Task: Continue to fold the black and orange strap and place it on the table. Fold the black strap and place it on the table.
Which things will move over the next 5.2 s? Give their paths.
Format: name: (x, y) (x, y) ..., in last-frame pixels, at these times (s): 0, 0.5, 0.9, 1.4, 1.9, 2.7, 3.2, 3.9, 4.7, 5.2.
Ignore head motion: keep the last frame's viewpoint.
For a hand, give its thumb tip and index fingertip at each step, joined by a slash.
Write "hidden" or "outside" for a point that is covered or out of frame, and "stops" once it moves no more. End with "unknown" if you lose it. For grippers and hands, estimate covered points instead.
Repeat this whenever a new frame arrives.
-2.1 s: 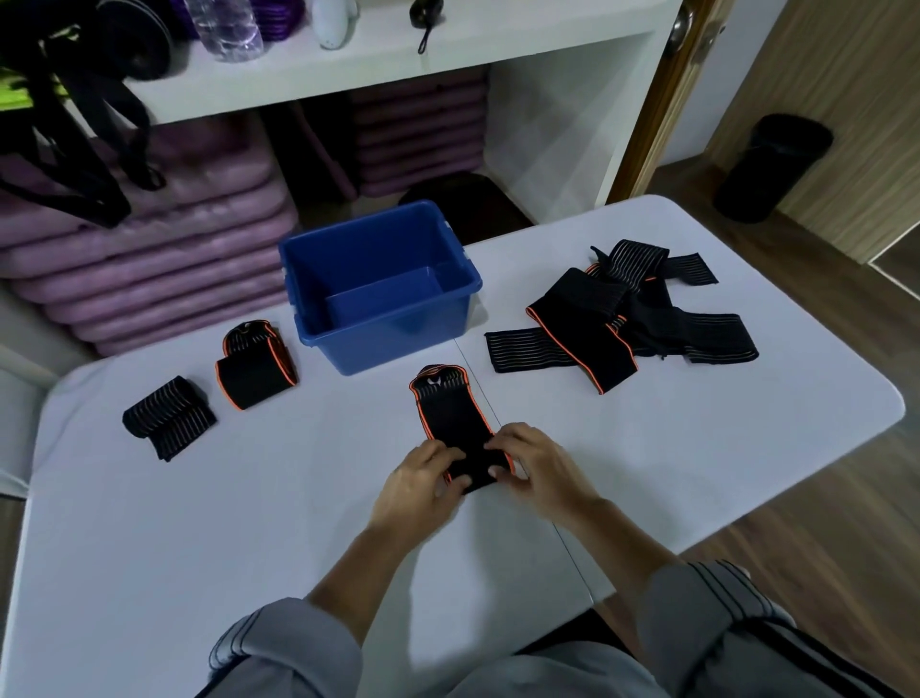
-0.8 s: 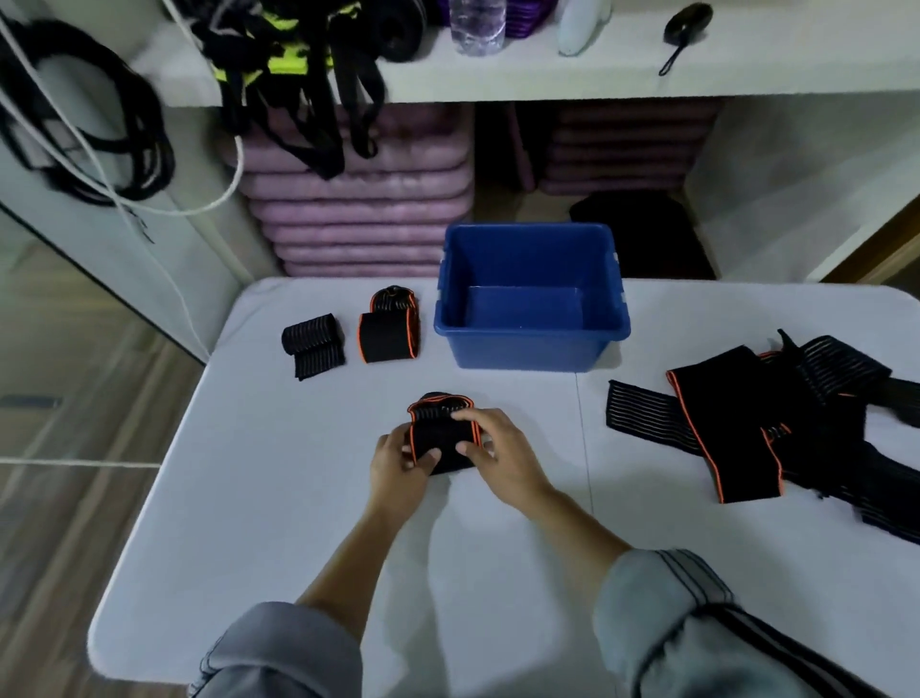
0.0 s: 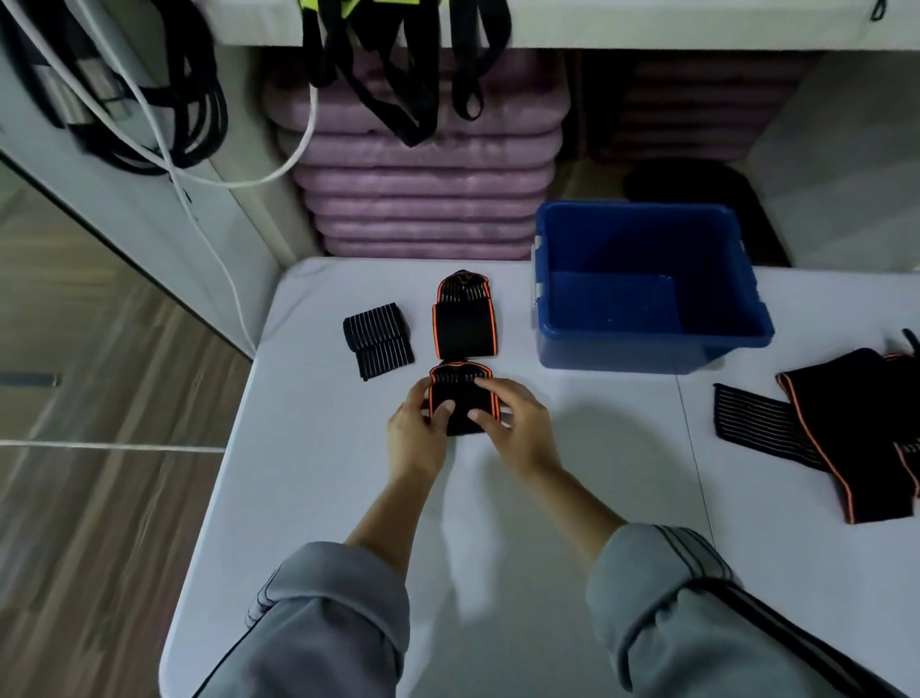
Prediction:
black striped strap: (762, 423) (762, 423) (762, 423) (762, 423) (762, 423) (794, 426) (801, 423) outside outside outside
left hand: (446, 402)/(433, 378) (439, 407)/(418, 387) (511, 474)/(522, 462) (730, 494)/(736, 478) (886, 447)/(876, 430) (750, 416)/(764, 382) (774, 405)/(795, 369) outside outside outside
right hand: (475, 411)/(477, 382) (480, 415)/(486, 380) (573, 480)/(576, 450) (824, 525)/(831, 500) outside outside outside outside outside outside

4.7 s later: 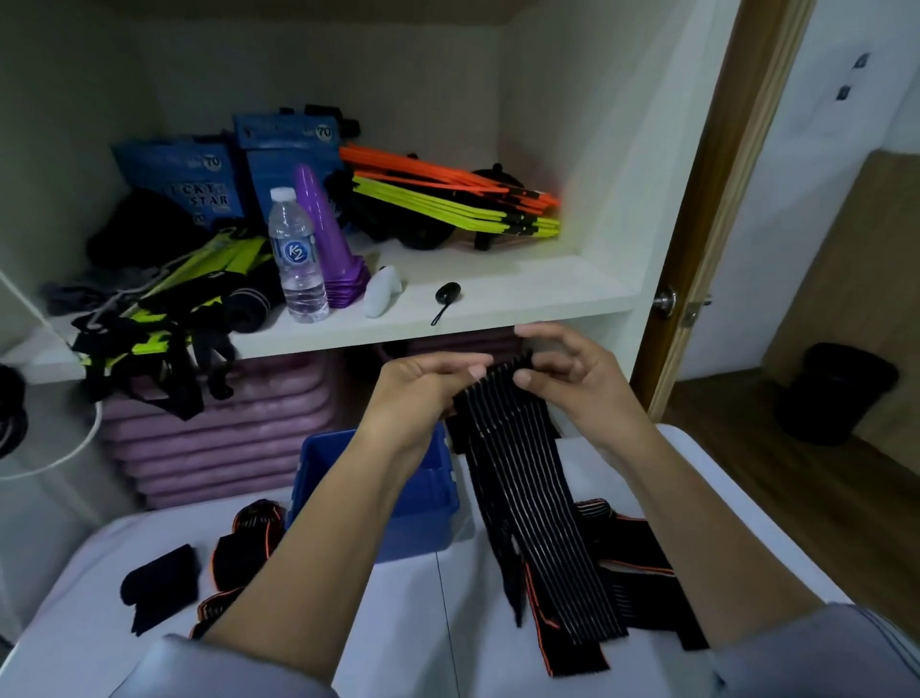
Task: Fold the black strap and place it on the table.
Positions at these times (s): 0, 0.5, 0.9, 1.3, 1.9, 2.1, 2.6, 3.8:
black striped strap: (529, 496) (419, 499) (400, 523) (356, 534) (341, 582) (332, 577) (390, 569) (438, 635)
left hand: (482, 370)/(494, 360) (431, 367)/(441, 353) (379, 379)/(392, 358) (363, 371)/(360, 408) (340, 375)/(326, 441) (336, 376)/(330, 433) (403, 424)/(416, 385) outside
right hand: (514, 377)/(512, 339) (464, 382)/(457, 362) (435, 366)/(434, 343) (423, 367)/(397, 330) (386, 411)/(382, 375) (374, 423)/(380, 375) (427, 405)/(444, 361) outside

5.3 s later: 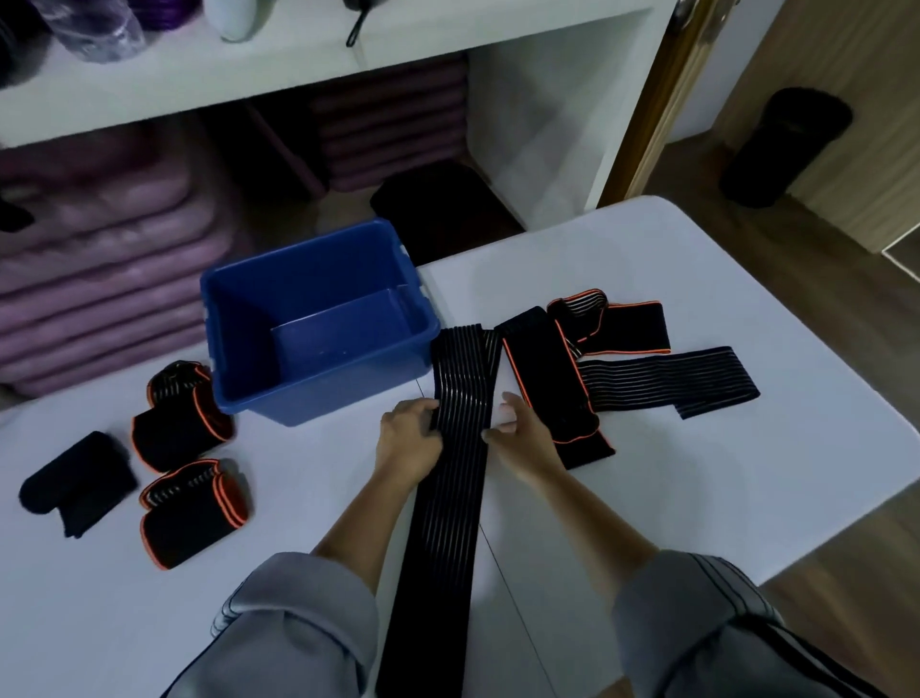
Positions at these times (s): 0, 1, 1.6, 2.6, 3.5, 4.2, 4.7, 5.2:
black striped strap: (450, 496) (465, 478) (455, 499) (454, 526) (451, 523) (447, 519) (449, 523) (448, 529)
left hand: (432, 437)/(438, 400) (479, 377)/(477, 341) (445, 426)/(443, 389) outside/(423, 627) (412, 664)/(418, 631) (416, 615)/(414, 581) (423, 663)/(435, 603) (422, 601)/(406, 574)
right hand: (491, 435)/(502, 400) (506, 378)/(506, 349) (505, 426)/(530, 389) outside/(434, 652) (449, 657)/(443, 640) (457, 616)/(472, 584) (462, 661)/(454, 603) (471, 596)/(483, 554)

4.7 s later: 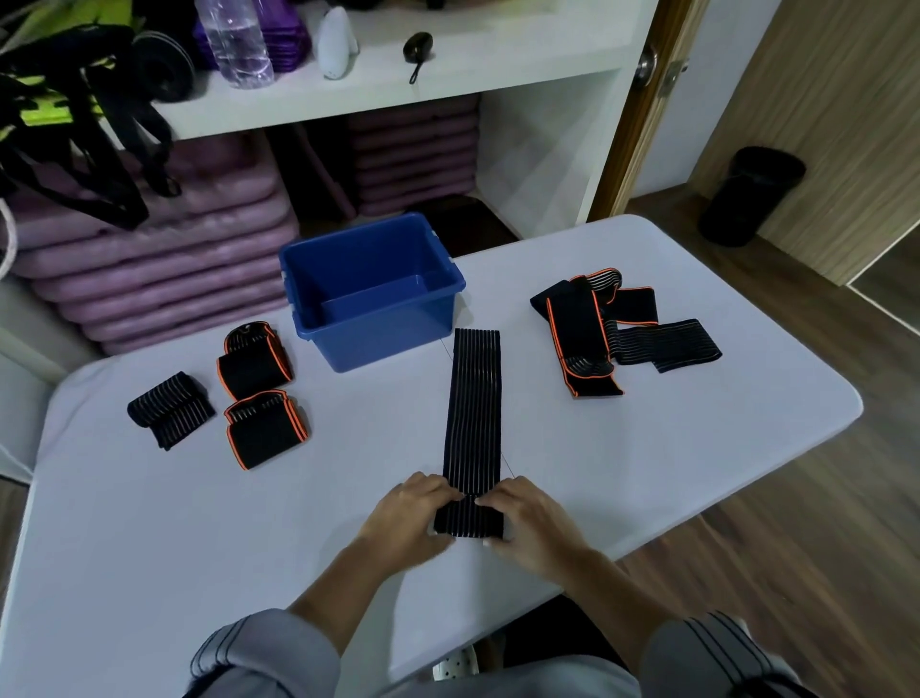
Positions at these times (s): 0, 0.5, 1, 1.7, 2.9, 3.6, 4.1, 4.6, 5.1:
black striped strap: (473, 432) (472, 438) (471, 437) (454, 444) (438, 446) (430, 448) (344, 477) (158, 481) (166, 471)
left hand: (453, 536)/(462, 495) (452, 491)/(438, 472) (461, 500)/(460, 485) (461, 504)/(454, 462) (420, 437)/(404, 443) (412, 439)/(401, 437) (316, 480)/(312, 473) (103, 484)/(101, 480) (131, 472)/(115, 453)
right hand: (484, 537)/(477, 497) (491, 490)/(500, 461) (493, 500)/(494, 472) (493, 499)/(478, 467) (450, 432)/(463, 419) (437, 439)/(442, 416) (352, 470)/(348, 436) (150, 474)/(161, 437) (161, 462)/(162, 425)

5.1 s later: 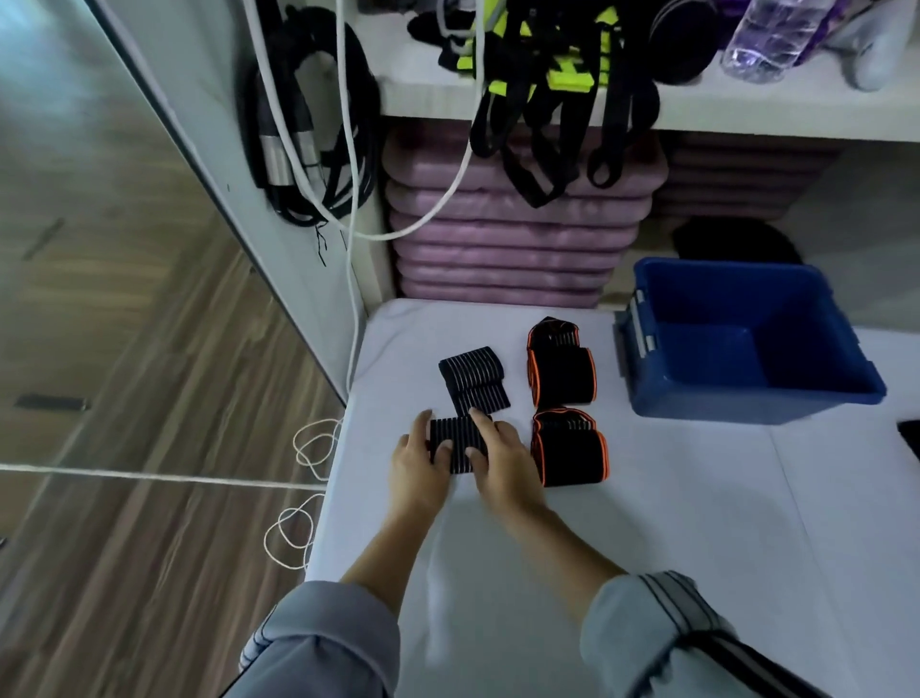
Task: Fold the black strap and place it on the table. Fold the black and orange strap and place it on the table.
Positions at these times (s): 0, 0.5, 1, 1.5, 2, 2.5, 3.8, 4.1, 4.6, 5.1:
left hand: (445, 442)/(430, 413) (444, 449)/(437, 424) (634, 506)/(627, 493) outside outside outside outside outside outside outside
right hand: (473, 446)/(478, 406) (483, 452)/(489, 418) (699, 524)/(692, 505) outside outside outside outside outside outside outside

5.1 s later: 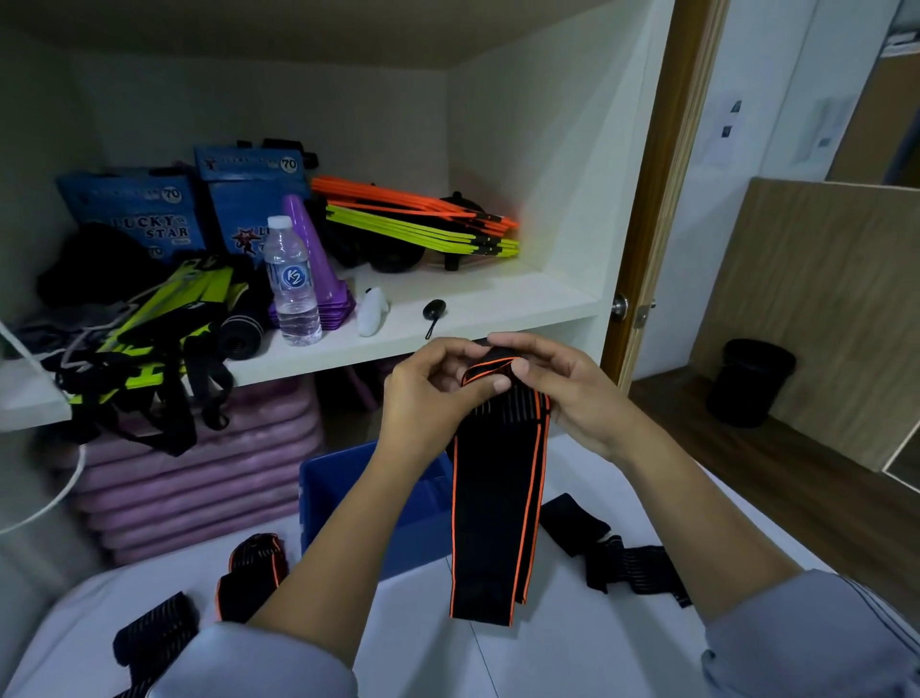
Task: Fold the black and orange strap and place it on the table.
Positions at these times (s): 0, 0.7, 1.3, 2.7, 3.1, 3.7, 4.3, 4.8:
black and orange strap: (496, 489) (466, 499) (464, 505) (493, 590) (506, 606) (501, 599) (504, 578) (501, 574)
left hand: (509, 377)/(489, 353) (458, 351)/(428, 368) (429, 335)/(436, 330) (486, 464)/(495, 457) (494, 514)/(493, 518) (486, 509)/(480, 474) (488, 596)/(479, 569) (481, 673)/(501, 658)
right hand: (514, 366)/(491, 344) (472, 366)/(469, 345) (464, 348)/(466, 322) (537, 465)/(518, 466) (538, 525)/(537, 540) (531, 508)/(529, 491) (534, 608)/(535, 582) outside/(507, 666)

